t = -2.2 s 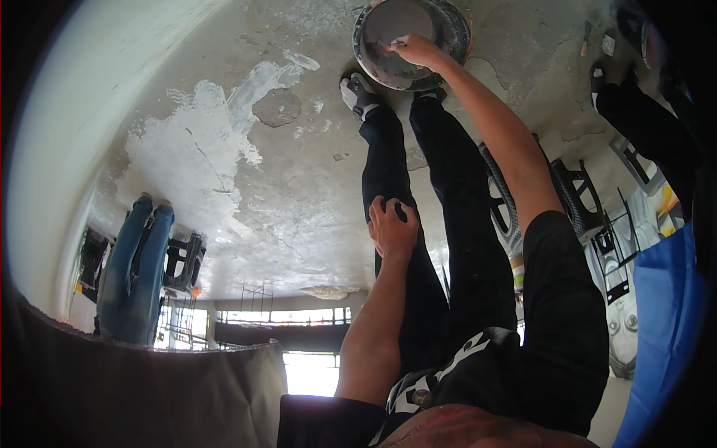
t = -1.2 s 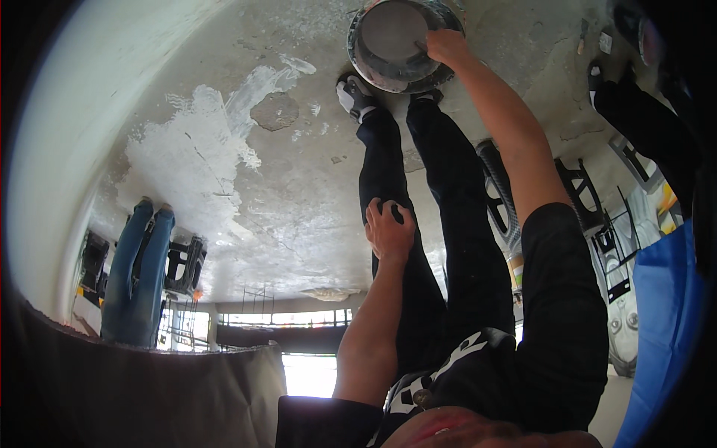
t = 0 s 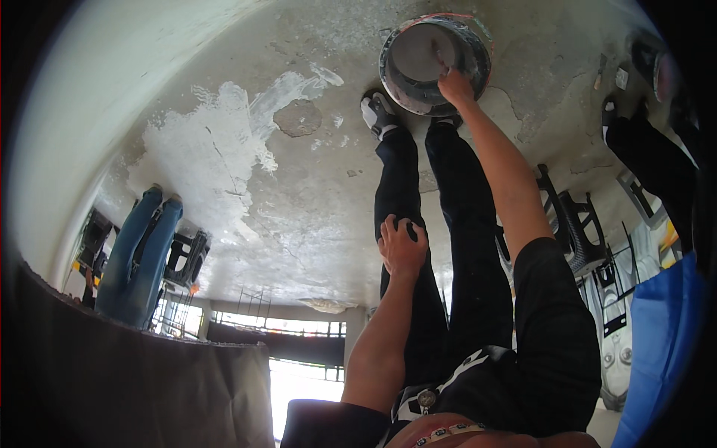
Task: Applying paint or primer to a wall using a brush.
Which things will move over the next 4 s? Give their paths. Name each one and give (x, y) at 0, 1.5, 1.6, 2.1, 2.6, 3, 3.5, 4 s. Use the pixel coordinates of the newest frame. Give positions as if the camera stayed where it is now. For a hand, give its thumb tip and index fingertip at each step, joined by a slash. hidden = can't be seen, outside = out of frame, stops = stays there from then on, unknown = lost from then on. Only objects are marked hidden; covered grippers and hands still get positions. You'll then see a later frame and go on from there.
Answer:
paintbrush with reddish handle: (439, 59) (422, 74) (418, 68) (426, 72) (434, 54) (412, 75) (423, 83) (412, 67)
right hand: (442, 74)/(449, 72) (416, 84)/(420, 86) (406, 81)/(412, 83) (429, 82)/(427, 74) (432, 62)/(429, 66) (412, 81)/(417, 84) (430, 86)/(429, 93) (408, 82)/(416, 85)

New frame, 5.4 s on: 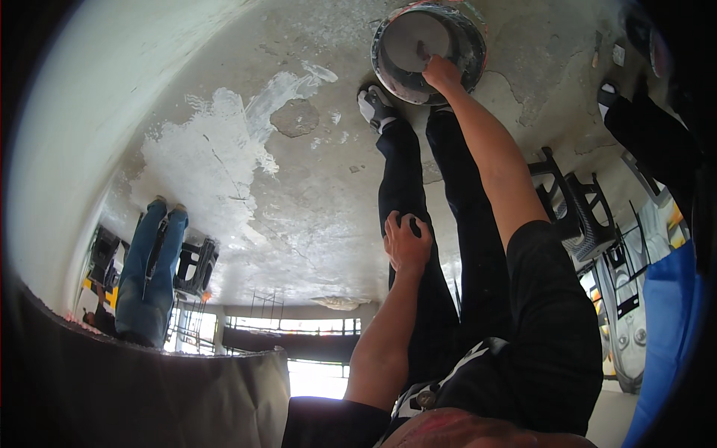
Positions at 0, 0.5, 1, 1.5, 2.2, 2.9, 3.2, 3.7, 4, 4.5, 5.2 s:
paintbrush with reddish handle: (425, 54) (410, 72) (432, 58) (429, 54) (432, 42) (415, 63) (431, 42) (410, 72) (429, 43) (418, 60) (408, 54)
right hand: (427, 67)/(431, 64) (420, 82)/(424, 79) (427, 68)/(428, 75) (430, 67)/(434, 64) (430, 53)/(432, 49) (412, 70)/(417, 63) (435, 49)/(443, 48) (415, 74)/(421, 70) (438, 46)/(442, 46) (430, 69)/(432, 68) (428, 68)/(424, 68)

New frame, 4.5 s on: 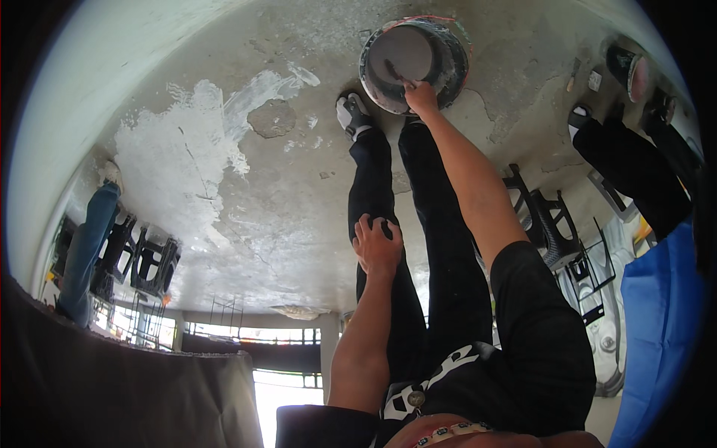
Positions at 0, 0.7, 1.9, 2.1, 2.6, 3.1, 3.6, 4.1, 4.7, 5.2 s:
paintbrush with reddish handle: (397, 75) (388, 68) (388, 81) (391, 79) (411, 59) (397, 89) (419, 61) (412, 60) (388, 88) (401, 79)
right hand: (407, 84)/(408, 83) (405, 83)/(401, 83) (399, 87)/(397, 84) (402, 82)/(399, 81) (414, 72)/(416, 70) (404, 98)/(408, 94) (424, 71)/(428, 70) (417, 73)/(423, 70) (395, 93)/(399, 93) (405, 86)/(409, 90)

